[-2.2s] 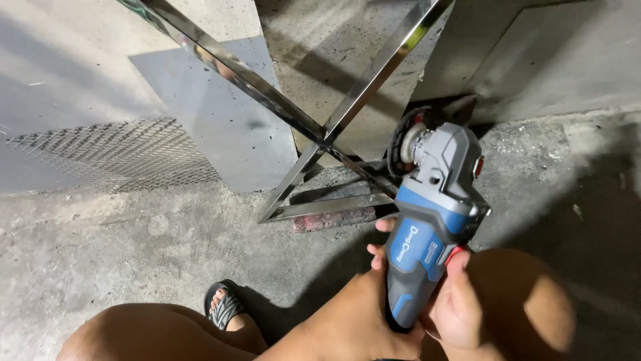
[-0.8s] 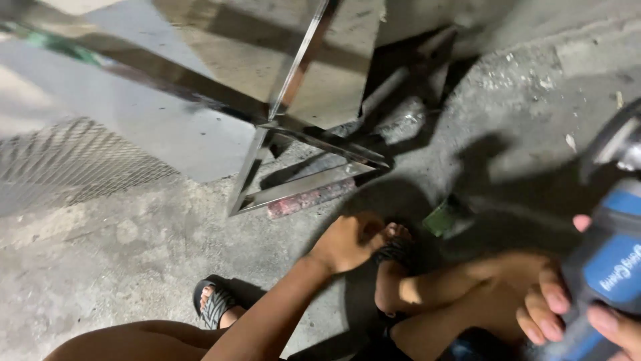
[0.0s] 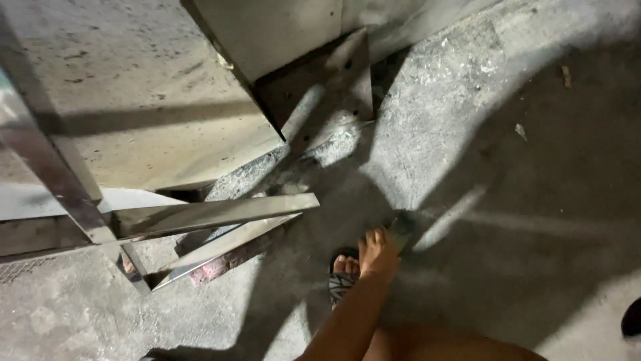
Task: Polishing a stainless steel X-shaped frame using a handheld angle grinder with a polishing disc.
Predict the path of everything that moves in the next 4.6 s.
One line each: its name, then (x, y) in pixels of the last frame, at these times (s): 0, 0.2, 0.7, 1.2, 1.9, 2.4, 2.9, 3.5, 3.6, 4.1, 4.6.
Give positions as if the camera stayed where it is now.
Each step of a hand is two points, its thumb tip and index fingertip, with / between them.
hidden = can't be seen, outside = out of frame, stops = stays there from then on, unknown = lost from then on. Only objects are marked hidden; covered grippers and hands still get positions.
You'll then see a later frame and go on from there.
blue and gray angle grinder: (619, 296) (609, 284) (590, 262) (577, 245) (456, 250) (419, 251) (417, 249) (414, 251) (415, 251) (420, 249) (422, 253)
green polishing compound bar: (402, 231) (394, 231) (366, 266) (342, 229) (329, 195) (331, 214) (334, 217) (334, 218) (336, 218) (338, 215) (345, 211)
left hand: (398, 260)/(383, 234) (387, 253)/(376, 236) (351, 276)/(358, 279) (349, 263)/(356, 225) (340, 224)/(326, 187) (338, 243)/(328, 204) (343, 244)/(338, 215) (346, 245)/(341, 219) (346, 245)/(341, 217) (348, 244)/(337, 212) (349, 245)/(333, 206)
right hand: (503, 302)/(470, 293) (482, 288)/(453, 288) (464, 280)/(440, 294) (447, 274)/(427, 302) (501, 276)/(440, 271) (447, 280)/(410, 270) (442, 275)/(408, 261) (439, 275)/(407, 267) (441, 275)/(406, 264) (446, 272)/(409, 265) (449, 280)/(413, 272)

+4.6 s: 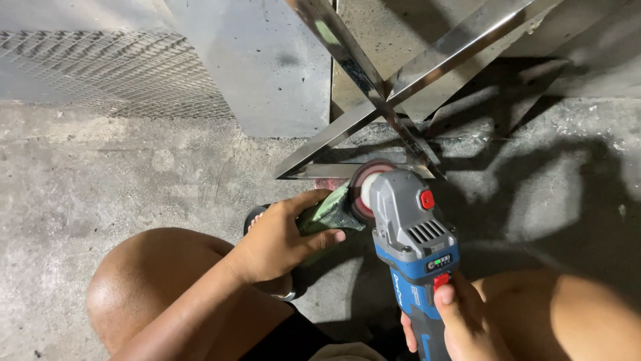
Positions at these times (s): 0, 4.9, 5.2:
blue and gray angle grinder: (418, 255) outside outside
left hand: (338, 242)/(325, 197) (461, 197)/(450, 216) outside
right hand: (445, 287)/(407, 272) outside outside

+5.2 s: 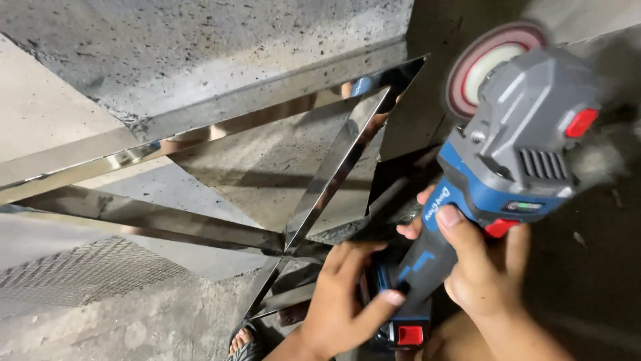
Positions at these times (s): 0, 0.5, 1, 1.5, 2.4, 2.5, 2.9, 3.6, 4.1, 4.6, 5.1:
blue and gray angle grinder: (486, 186) (449, 167) (433, 171) (427, 176) (425, 172) (440, 164) (437, 164) (451, 168) (412, 190) (452, 169) (468, 174)
left hand: (392, 295)/(382, 250) (429, 257)/(401, 212) (424, 256)/(397, 211) (423, 252)/(403, 212) (426, 247)/(409, 213) (430, 249)/(406, 209) (431, 251)/(413, 213) (430, 251)/(407, 215) (416, 249)/(401, 210) (432, 243)/(403, 212) (431, 250)/(405, 210)
right hand: (444, 218)/(460, 172) (407, 189)/(419, 163) (393, 193)/(406, 171) (388, 198)/(404, 176) (390, 193)/(405, 169) (400, 186)/(416, 167) (396, 185)/(418, 163) (408, 185)/(423, 163) (378, 204)/(388, 192) (399, 179)/(417, 158) (421, 186)/(440, 154)

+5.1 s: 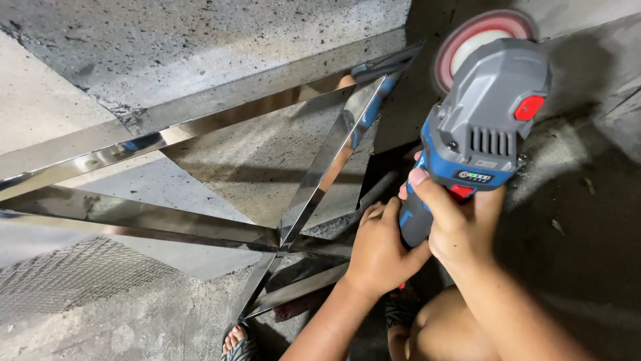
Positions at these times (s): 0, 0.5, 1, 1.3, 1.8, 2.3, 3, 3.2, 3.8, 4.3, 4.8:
blue and gray angle grinder: (468, 165) (446, 168) (439, 167) (428, 175) (428, 174) (384, 189) (372, 196) (393, 188) (403, 182) (402, 186) (391, 194)
left hand: (431, 243)/(403, 204) (430, 239)/(398, 207) (425, 241)/(403, 208) (423, 243)/(407, 206) (419, 249)/(394, 209) (393, 252)/(371, 213) (391, 255)/(374, 218) (398, 255)/(378, 215) (402, 254)/(382, 213) stops
right hand: (420, 180)/(438, 146) (386, 178)/(403, 165) (397, 183)/(408, 168) (387, 191)/(400, 182) (385, 191)/(398, 179) (344, 209)/(357, 191) (336, 216)/(353, 186) (354, 206)/(366, 195) (362, 201)/(375, 187) (359, 202)/(373, 190) (351, 212)/(364, 198)

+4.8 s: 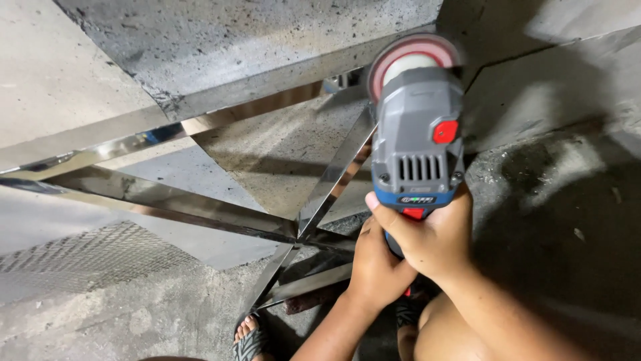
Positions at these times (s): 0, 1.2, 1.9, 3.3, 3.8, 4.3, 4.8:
blue and gray angle grinder: (416, 188) (426, 175) (398, 182) (437, 169) (448, 164) (394, 192) (409, 186)
left hand: (420, 248)/(404, 212) (421, 245)/(402, 209) (410, 246)/(397, 210) (425, 245)/(403, 218) (429, 247)/(406, 215) (407, 254)/(393, 215) (413, 253)/(398, 217)
right hand: (378, 202)/(391, 190) (386, 189)/(399, 182) (363, 202)/(375, 185) (394, 187)/(407, 171) (403, 179)/(419, 167) (358, 210)/(372, 190) (371, 202)/(384, 188)

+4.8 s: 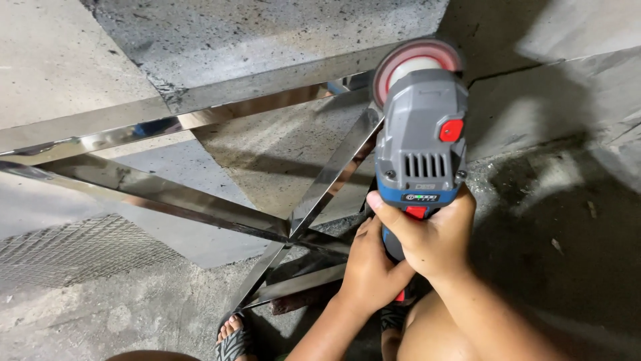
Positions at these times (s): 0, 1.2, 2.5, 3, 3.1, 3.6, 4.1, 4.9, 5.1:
blue and gray angle grinder: (419, 187) (396, 200) (415, 183) (404, 191) (402, 189) (384, 192) (414, 180) (377, 192) (391, 188)
left hand: (418, 253)/(404, 218) (407, 257)/(392, 222) (397, 263)/(369, 218) (385, 266)/(360, 215) (383, 268)/(360, 218) (377, 267)/(358, 206) (387, 262)/(365, 221) (374, 268)/(353, 210) (379, 264)/(359, 213)
right hand: (382, 200)/(396, 188) (362, 218)/(373, 201) (364, 199)/(423, 153) (354, 200)/(429, 141) (352, 199)/(423, 142) (339, 200)/(410, 138) (362, 186)/(439, 134) (333, 202)/(400, 139) (344, 197)/(415, 138)

